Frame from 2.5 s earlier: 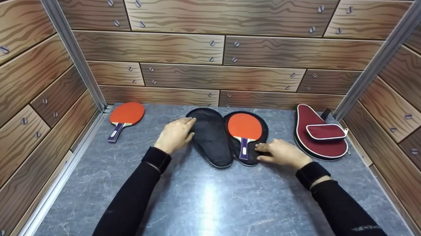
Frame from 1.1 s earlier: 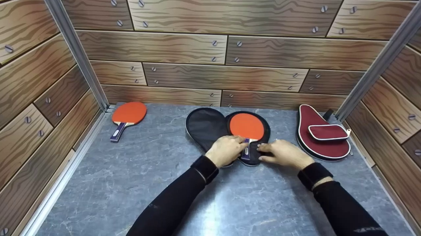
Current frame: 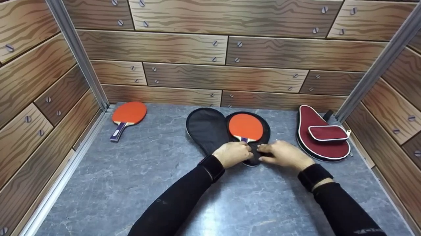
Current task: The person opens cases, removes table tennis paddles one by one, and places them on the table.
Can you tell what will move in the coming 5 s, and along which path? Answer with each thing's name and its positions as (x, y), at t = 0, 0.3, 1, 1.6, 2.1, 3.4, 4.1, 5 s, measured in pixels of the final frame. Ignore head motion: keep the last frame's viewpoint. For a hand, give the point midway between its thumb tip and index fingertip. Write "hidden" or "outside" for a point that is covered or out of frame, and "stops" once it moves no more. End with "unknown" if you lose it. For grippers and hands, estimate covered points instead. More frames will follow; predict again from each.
red table tennis paddle: (246, 130) (246, 130) (245, 124) (243, 119) (237, 110) (193, 101) (174, 107) (158, 113)
left hand: (251, 158) (249, 157) (247, 145) (244, 129) (234, 121) (190, 113) (172, 118) (162, 129)

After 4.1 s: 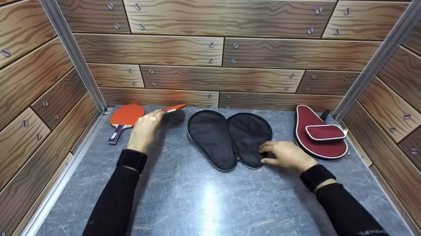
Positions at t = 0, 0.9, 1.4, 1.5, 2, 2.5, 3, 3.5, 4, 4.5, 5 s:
red table tennis paddle: (172, 109) (155, 115) (157, 116) stops
left hand: (169, 120) (159, 131) (165, 135) (165, 136) (167, 141) (169, 143) (163, 143) (165, 144) (184, 133) (191, 132) (192, 123)

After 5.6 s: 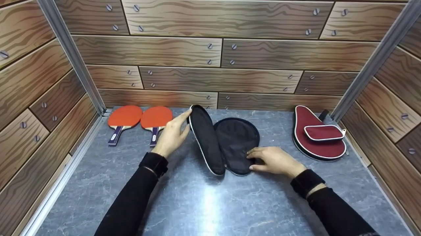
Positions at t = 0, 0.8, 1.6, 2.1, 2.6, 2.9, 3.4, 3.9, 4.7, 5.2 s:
black paddle case: (222, 143) (219, 147) (211, 149) (199, 152) (193, 159) (188, 161) (176, 162) (165, 163) (160, 161) (160, 161)
left hand: (197, 120) (207, 121) (203, 119) (207, 127) (215, 141) (212, 147) (200, 150) (191, 151) stops
right hand: (253, 164) (244, 169) (241, 170) (242, 168) (244, 166) (245, 166) (247, 164) (255, 156) (304, 130) (316, 133)

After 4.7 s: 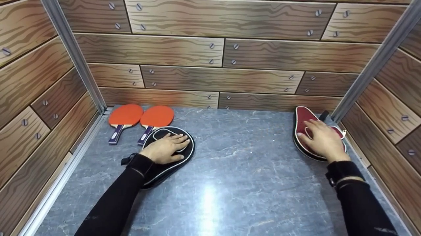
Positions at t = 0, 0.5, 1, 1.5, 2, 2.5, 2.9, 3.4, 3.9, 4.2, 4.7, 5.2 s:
dark red paddle case: (315, 134) (315, 135) (307, 137) (294, 138) (276, 140) (260, 142) (249, 143) (240, 144) (239, 146) (239, 146) (237, 147) (234, 144)
left hand: (193, 151) (193, 152) (194, 153) (195, 152) (203, 146) (219, 140) (233, 142) (244, 147) (243, 149) (242, 150) (241, 153) (236, 150)
right hand: (304, 131) (316, 133) (310, 137) (302, 139) (289, 141) (275, 142) (263, 143) (253, 145) (257, 143) (270, 145) (268, 159) (266, 155)

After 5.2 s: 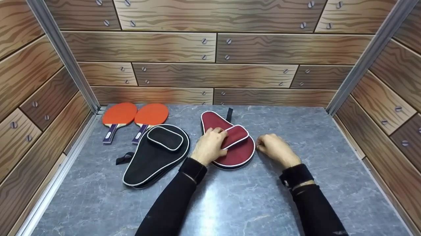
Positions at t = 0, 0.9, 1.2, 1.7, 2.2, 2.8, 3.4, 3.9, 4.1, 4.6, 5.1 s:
dark red paddle case: (228, 140) (224, 138) (224, 138) (224, 138) (229, 138) (240, 143) (242, 145) (242, 145) (242, 144) (240, 142) (235, 138)
left hand: (232, 145) (226, 142) (226, 141) (226, 142) (238, 144) (251, 154) (240, 154) (236, 154) (236, 153) (234, 150) (230, 146)
right hand: (262, 150) (257, 153) (255, 159) (246, 167) (260, 159) (278, 150) (281, 147) (280, 147) (280, 147) (277, 146) (272, 149)

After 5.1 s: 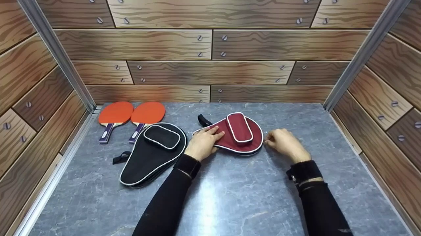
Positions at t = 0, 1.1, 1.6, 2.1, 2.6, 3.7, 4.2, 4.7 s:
dark red paddle case: (232, 135) (227, 132) (227, 131) (232, 132) (238, 140) (237, 154) (235, 153) (230, 146)
left hand: (227, 144) (224, 141) (225, 142) (235, 149) (251, 168) (244, 162) (243, 158) (240, 151)
right hand: (269, 145) (256, 154) (253, 152) (265, 146) (270, 142) (263, 143) (262, 144) (257, 146)

